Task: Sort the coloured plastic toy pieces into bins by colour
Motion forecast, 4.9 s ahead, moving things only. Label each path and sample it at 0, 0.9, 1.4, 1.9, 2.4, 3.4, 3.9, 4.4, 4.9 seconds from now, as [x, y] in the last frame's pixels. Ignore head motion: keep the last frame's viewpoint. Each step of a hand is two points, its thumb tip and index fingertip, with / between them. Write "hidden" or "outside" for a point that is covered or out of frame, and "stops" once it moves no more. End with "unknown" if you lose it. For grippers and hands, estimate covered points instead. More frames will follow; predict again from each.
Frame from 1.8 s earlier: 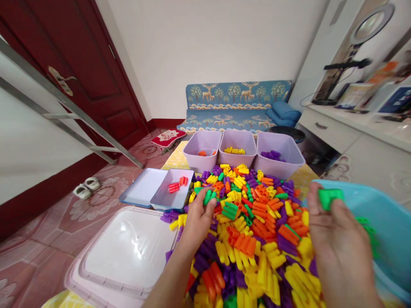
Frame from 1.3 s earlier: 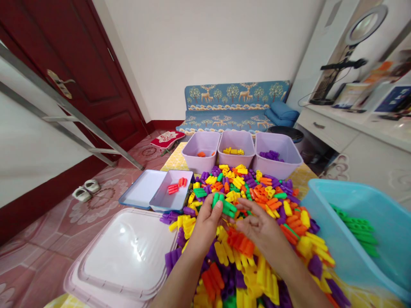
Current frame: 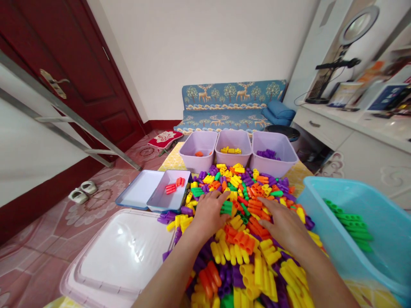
green plastic toy piece: [226, 208] [220, 200] stops
bunch of orange toy pieces: [241, 240] [244, 241] [237, 208] [233, 210] [234, 214] [221, 214] [199, 152] stops
left hand: [228, 215]/[231, 193] [230, 256]/[245, 237] [227, 212]/[230, 208] [224, 208]/[222, 206] [236, 222]/[235, 208] [219, 207]/[222, 202] [214, 181]/[214, 170] [220, 259]/[223, 226] [224, 240]/[230, 209]
right hand: [264, 217]/[258, 199] [245, 215]/[239, 205] [239, 213]/[235, 202] [242, 212]/[237, 204] [234, 221]/[232, 207] [237, 232]/[234, 219] [258, 236]/[253, 226] [245, 236]/[229, 206] [242, 232]/[225, 204]

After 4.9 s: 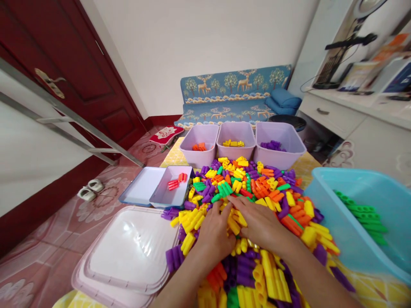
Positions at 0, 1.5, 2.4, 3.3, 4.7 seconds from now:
bunch of yellow toy pieces: [235, 220] [228, 205] [223, 209] [224, 211] [240, 200]
left hand: [228, 235]/[234, 204] [236, 213]/[230, 197] [208, 196]/[227, 192] [211, 198]/[230, 192] [220, 205]/[225, 190]
right hand: [246, 227]/[228, 199] [240, 217]/[238, 196] [243, 218]/[236, 197] [234, 221]/[226, 207] [253, 205]/[253, 195]

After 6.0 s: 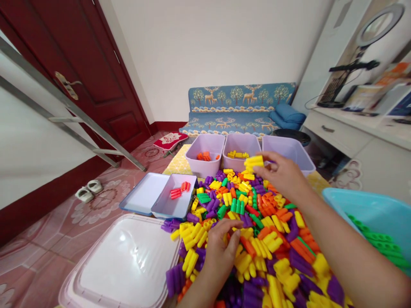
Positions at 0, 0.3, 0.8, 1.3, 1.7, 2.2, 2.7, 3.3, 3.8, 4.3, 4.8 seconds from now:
bunch of yellow toy pieces: [254, 163] [243, 156] [243, 156] [243, 156] hidden hidden hidden hidden hidden hidden hidden
purple plastic toy piece: hidden hidden hidden hidden [251, 228] [249, 230] [245, 233] [258, 225] [268, 220] hidden hidden
left hand: [240, 231]/[245, 228] [239, 234]/[248, 230] [242, 235]/[251, 228] [265, 239]/[263, 228] [239, 233]/[244, 224] [237, 229]/[236, 219] [238, 229]/[234, 224] [217, 223]/[223, 207] [214, 223]/[223, 211] [216, 217]/[226, 214] [218, 219]/[225, 214]
right hand: [254, 174]/[254, 162] [257, 187]/[256, 174] [299, 251]/[289, 240] [292, 260]/[278, 229] [258, 237]/[250, 212] [254, 230]/[248, 221] [245, 238]/[241, 229] [265, 230]/[262, 227] [275, 216]/[273, 215] [263, 215]/[258, 208] [248, 238]/[240, 219]

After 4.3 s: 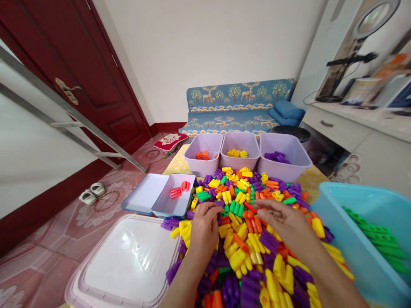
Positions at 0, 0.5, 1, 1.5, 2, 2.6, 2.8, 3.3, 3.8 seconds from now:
bunch of yellow toy pieces: hidden [231, 247] [231, 248] [234, 226] [240, 226] [247, 222] [253, 181] [237, 153] [237, 153]
left hand: [214, 214]/[224, 211] [215, 216]/[222, 211] [214, 253]/[223, 238] [232, 238]/[237, 216] [238, 231]/[241, 223] [236, 235]/[241, 226] [232, 234]/[238, 227] [222, 226]/[226, 206] [223, 217]/[228, 207]
right hand: [259, 210]/[255, 204] [245, 233]/[238, 215] [241, 267]/[228, 233] [235, 236]/[232, 213] [241, 233]/[237, 218] [248, 227]/[245, 217] [252, 186]/[252, 178] [244, 205]/[237, 200] [239, 216]/[234, 213]

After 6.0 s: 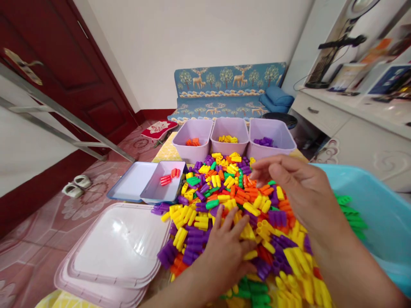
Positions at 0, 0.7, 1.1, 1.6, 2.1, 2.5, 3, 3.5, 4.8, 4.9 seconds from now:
bunch of yellow toy pieces: hidden hidden hidden hidden [230, 179] [230, 179] [225, 180] [219, 183] [239, 121] [230, 131]
left hand: [260, 266]/[260, 242] [187, 307]/[199, 275] [206, 282]/[216, 260] [211, 230]/[221, 200] [206, 201]/[208, 180] [218, 223]/[221, 202] [217, 194]/[219, 176] [210, 189]/[206, 175] [212, 195]/[216, 183] [213, 195]/[219, 187]

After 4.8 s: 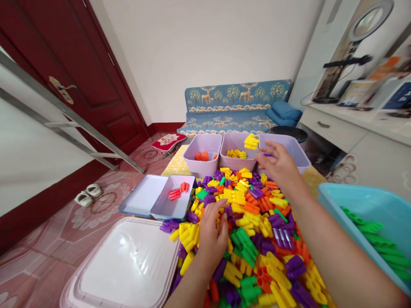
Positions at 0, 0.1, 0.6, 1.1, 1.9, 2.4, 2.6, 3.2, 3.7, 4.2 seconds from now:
bunch of yellow toy pieces: [252, 142] [244, 151] stops
orange plastic toy pieces: [252, 207] [252, 207] [255, 201] [252, 202] [218, 210] [211, 156] stops
left hand: [224, 215]/[228, 203] [225, 216]/[232, 207] [228, 216]/[237, 211] [243, 227]/[238, 204] [225, 206]/[230, 200] [220, 182]/[220, 163] [228, 210]/[231, 190] [231, 208]/[235, 198] [240, 205]/[241, 207] [243, 210]/[244, 206]
right hand: [256, 157]/[260, 146] [253, 169]/[255, 162] [248, 206]/[244, 199] [247, 201]/[242, 195] [250, 217]/[242, 205] [252, 209]/[249, 200] [246, 214]/[243, 195] [249, 202]/[246, 198] [250, 207]/[244, 191] [249, 216]/[243, 192]

